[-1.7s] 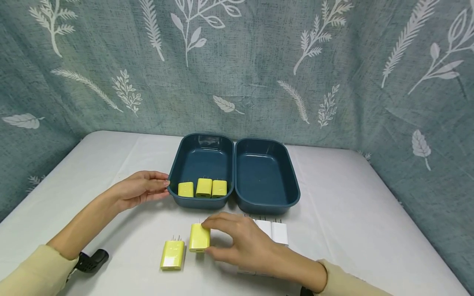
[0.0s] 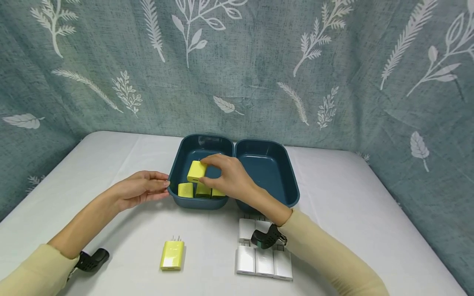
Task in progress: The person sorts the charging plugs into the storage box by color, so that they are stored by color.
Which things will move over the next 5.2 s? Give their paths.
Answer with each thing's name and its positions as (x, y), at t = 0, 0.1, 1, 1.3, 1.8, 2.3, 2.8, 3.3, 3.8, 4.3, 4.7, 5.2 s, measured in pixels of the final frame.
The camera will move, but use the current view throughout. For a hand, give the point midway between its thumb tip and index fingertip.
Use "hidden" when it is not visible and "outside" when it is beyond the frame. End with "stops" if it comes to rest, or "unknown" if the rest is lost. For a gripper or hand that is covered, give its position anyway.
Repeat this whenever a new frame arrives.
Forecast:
right hand: (207, 171) (206, 170) (202, 167) (201, 168) (198, 170) (197, 168) (199, 176) (195, 200) (185, 240) (185, 254) (184, 252) (185, 250)

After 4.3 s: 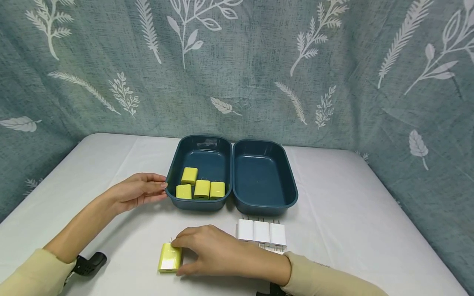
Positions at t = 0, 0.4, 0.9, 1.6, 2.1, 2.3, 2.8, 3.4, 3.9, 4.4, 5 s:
yellow charging plug: (170, 257) (170, 257) (171, 256) (177, 248) (183, 242) (185, 237) (189, 222) (202, 189) (208, 176) (210, 170) (207, 165)
right hand: (182, 256) (181, 254) (181, 252) (188, 245) (193, 239) (196, 234) (201, 220) (213, 189) (217, 177) (219, 169) (215, 164)

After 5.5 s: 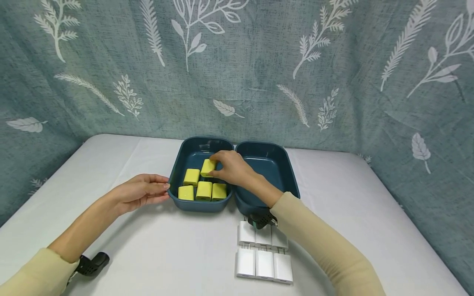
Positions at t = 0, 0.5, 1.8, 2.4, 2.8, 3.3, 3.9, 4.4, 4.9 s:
right hand: (215, 167) (213, 168) (228, 170) (266, 179) (281, 187) (294, 200) (297, 224) (289, 235) (286, 234)

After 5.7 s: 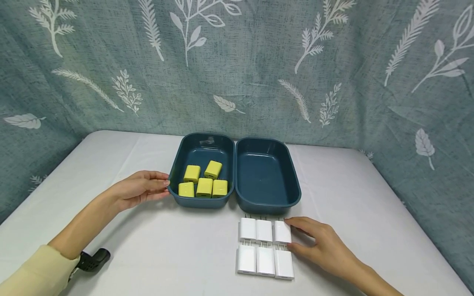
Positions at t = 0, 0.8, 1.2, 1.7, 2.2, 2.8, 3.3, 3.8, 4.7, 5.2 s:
white charging plug: (282, 232) (291, 231) (287, 230) (282, 217) (277, 206) (265, 193) (258, 188) (253, 189) (246, 192) (247, 192)
right hand: (289, 231) (300, 231) (297, 230) (293, 218) (286, 206) (274, 193) (267, 188) (261, 187) (255, 185) (260, 187)

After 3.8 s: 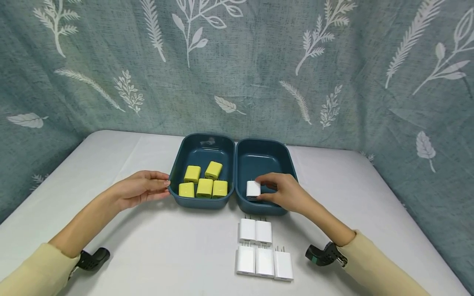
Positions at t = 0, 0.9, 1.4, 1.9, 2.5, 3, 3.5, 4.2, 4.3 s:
right hand: (261, 188) (255, 186) (260, 188) (267, 195) (274, 203) (277, 209) (276, 219) (278, 230) (278, 230)

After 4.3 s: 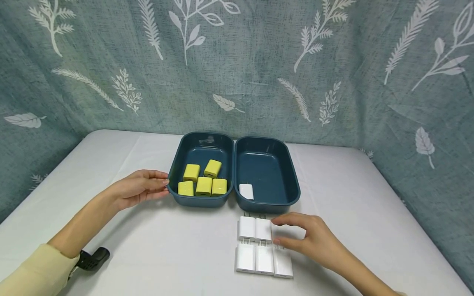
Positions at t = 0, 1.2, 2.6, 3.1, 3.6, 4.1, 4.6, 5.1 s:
white charging plug: (263, 229) (262, 229) (269, 228) (268, 228) (269, 224) (269, 220) (271, 209) (271, 197)

